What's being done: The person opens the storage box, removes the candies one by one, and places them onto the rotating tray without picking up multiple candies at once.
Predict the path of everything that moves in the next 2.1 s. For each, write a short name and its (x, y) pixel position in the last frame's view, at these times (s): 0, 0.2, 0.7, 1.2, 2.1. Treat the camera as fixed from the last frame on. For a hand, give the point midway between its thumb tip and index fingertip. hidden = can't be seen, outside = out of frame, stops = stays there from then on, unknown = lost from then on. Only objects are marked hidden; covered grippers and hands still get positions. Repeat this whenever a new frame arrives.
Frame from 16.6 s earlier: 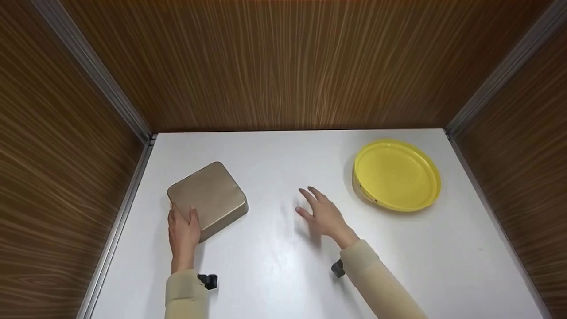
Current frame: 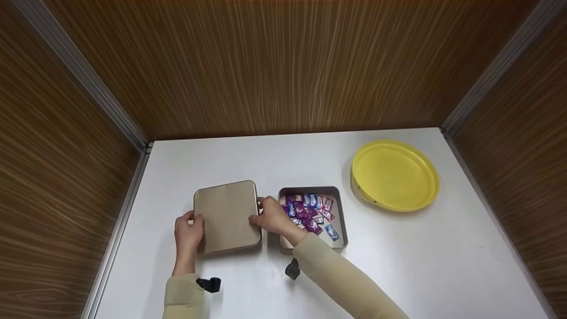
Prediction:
right hand: (257, 208) (253, 212) (248, 225) (249, 223) (253, 213)

